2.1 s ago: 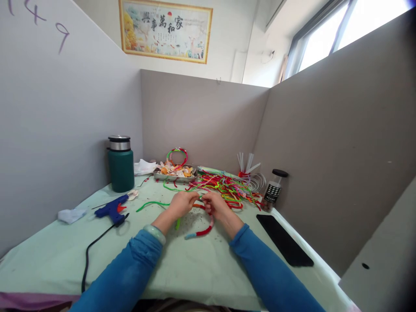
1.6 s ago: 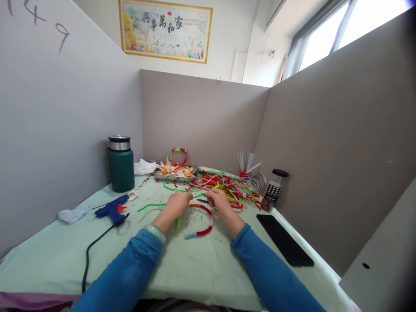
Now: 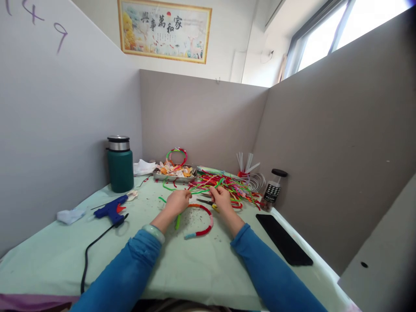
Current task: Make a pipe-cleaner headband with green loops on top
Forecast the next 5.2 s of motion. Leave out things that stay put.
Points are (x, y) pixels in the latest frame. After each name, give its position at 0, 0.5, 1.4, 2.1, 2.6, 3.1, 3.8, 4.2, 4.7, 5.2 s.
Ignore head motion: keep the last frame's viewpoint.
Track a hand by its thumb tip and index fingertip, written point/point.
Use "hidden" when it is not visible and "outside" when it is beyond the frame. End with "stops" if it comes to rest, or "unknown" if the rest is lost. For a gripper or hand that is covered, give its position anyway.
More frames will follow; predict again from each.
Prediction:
green pipe cleaner: (200, 192) (205, 188) (212, 188) (222, 187) (230, 185) (231, 186) (226, 176) (225, 172) (232, 165) (234, 149)
multicolored wrapped headband: (211, 216) (211, 216) (211, 216) (211, 216) (211, 216) (211, 216) (211, 218) (214, 219) (216, 206) (214, 198)
left hand: (190, 195)/(191, 198) (188, 192)/(190, 195) (192, 197)/(194, 201) (194, 200)/(193, 207) (194, 201)/(192, 209) (195, 200)/(194, 205) (192, 201)/(196, 201) (197, 199)/(198, 203) (197, 192)/(194, 196) (198, 183)/(195, 186)
right hand: (211, 187)/(213, 194) (219, 184)/(221, 191) (205, 189)/(205, 197) (203, 192)/(203, 200) (202, 194)/(201, 202) (203, 193)/(203, 202) (204, 193)/(206, 199) (203, 192)/(205, 199) (207, 181)/(208, 190) (202, 172)/(204, 178)

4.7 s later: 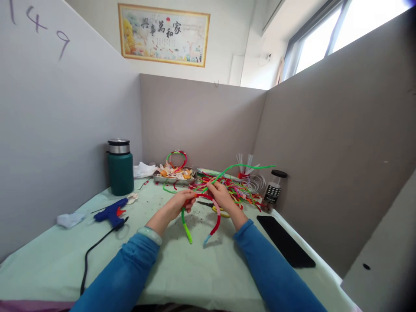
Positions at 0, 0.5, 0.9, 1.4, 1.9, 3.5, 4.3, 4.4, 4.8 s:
green pipe cleaner: (231, 166) (233, 151) (217, 146) (217, 146) (230, 161) (194, 188) (193, 204) (194, 205) (202, 197)
multicolored wrapped headband: (216, 208) (214, 200) (215, 205) (216, 204) (217, 208) (204, 184) (182, 209) (179, 212) (181, 213)
left hand: (197, 194)/(194, 198) (198, 185)/(195, 188) (198, 187)/(193, 194) (201, 191)/(197, 195) (202, 193)/(199, 199) (183, 180)/(182, 186) unknown
right hand: (207, 183)/(208, 192) (202, 174)/(204, 180) (201, 180)/(204, 185) (199, 181)/(203, 186) (203, 180)/(204, 185) (207, 181)/(208, 189) (191, 195)/(190, 199) (192, 193)/(192, 197) (200, 180)/(201, 185)

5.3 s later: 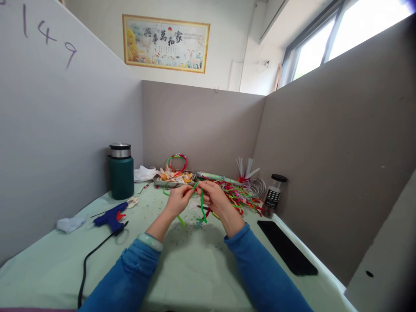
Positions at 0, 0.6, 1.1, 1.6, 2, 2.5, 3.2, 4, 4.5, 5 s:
green pipe cleaner: (202, 198) (202, 196) (202, 196) (200, 192) (198, 191) (195, 187) (196, 186) (199, 187) (196, 186) (194, 191)
multicolored wrapped headband: (209, 207) (213, 206) (213, 208) (213, 208) (212, 206) (210, 202) (209, 209) (213, 210) (206, 223) (207, 222)
left hand: (193, 190)/(194, 193) (197, 193)/(195, 199) (200, 195)/(197, 200) (201, 196)/(196, 199) (200, 195)/(196, 199) (195, 190)/(190, 196) (196, 194)/(192, 199) (201, 195)/(195, 201) (196, 193)/(186, 198) (196, 194)/(192, 197)
right hand: (199, 183)/(199, 188) (206, 181)/(206, 183) (206, 182)/(206, 185) (205, 182)/(205, 185) (209, 178)/(208, 185) (198, 204)/(197, 206) (205, 191)/(205, 189) (205, 183)/(206, 182) (195, 201)/(190, 203) (206, 204)/(198, 207)

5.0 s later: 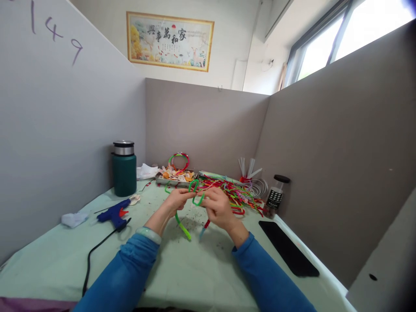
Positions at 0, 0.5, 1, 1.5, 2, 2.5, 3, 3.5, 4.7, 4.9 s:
multicolored wrapped headband: (209, 220) (214, 207) (213, 208) (217, 215) (218, 215) (219, 213) (219, 211) (216, 211) (219, 213) (219, 213)
left hand: (198, 193)/(193, 196) (200, 194)/(195, 199) (200, 195)/(190, 199) (203, 199)/(199, 206) (205, 199)/(202, 204) (203, 199)/(202, 198) (204, 198)/(201, 203) (204, 197)/(197, 204) (207, 201)/(206, 206) (207, 200)/(206, 205)
right hand: (208, 202)/(200, 206) (200, 204)/(202, 207) (204, 202)/(205, 204) (202, 202)/(202, 203) (203, 199)/(204, 198) (212, 193)/(207, 192) (213, 194)/(208, 193) (212, 189)/(212, 192) stops

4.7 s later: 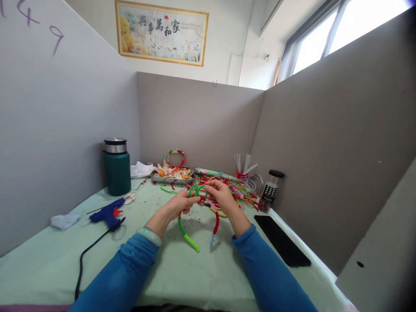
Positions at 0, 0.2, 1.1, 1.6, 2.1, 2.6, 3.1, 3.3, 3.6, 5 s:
left hand: (203, 197)/(202, 203) (202, 197)/(202, 202) (201, 198)/(201, 199) (201, 200)/(201, 199) (199, 196)/(199, 199) (200, 198)/(197, 198) (200, 197)/(198, 201) (200, 199)/(197, 200) (199, 199)/(194, 198) (201, 201)/(197, 201)
right hand: (205, 187)/(206, 186) (206, 187)/(206, 187) (202, 192)/(204, 195) (202, 194)/(202, 194) (201, 197)/(202, 195) (200, 202)/(197, 195) (202, 194)/(205, 199) (201, 198)/(202, 199) (201, 203)/(199, 198) (200, 198)/(202, 199)

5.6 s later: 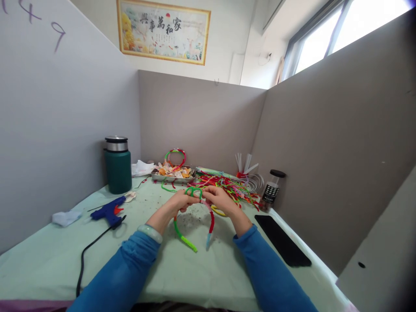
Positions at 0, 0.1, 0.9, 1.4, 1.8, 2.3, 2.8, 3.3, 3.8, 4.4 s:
green pipe cleaner: (194, 192) (194, 191) (195, 193) (199, 204) (198, 202) (196, 197) (195, 192) (193, 190) (196, 190) (199, 187)
multicolored wrapped headband: (210, 207) (210, 208) (210, 210) (208, 226) (207, 226) (210, 219) (214, 212) (212, 206) (214, 207) (216, 207)
left hand: (201, 200)/(195, 200) (201, 201)/(194, 200) (203, 203)/(194, 201) (202, 216)/(198, 213) (201, 217)/(197, 212) (202, 210)/(195, 207) (205, 203)/(198, 202) (202, 197)/(197, 198) (199, 200)/(196, 199) (201, 197)/(198, 194)
right hand: (202, 195)/(202, 197) (201, 197)/(201, 198) (201, 191)/(203, 195) (207, 213)/(197, 202) (203, 213)/(200, 205) (199, 205)/(204, 204) (200, 196)/(206, 199) (202, 193)/(204, 196) (201, 196)/(201, 197) (205, 190)/(208, 194)

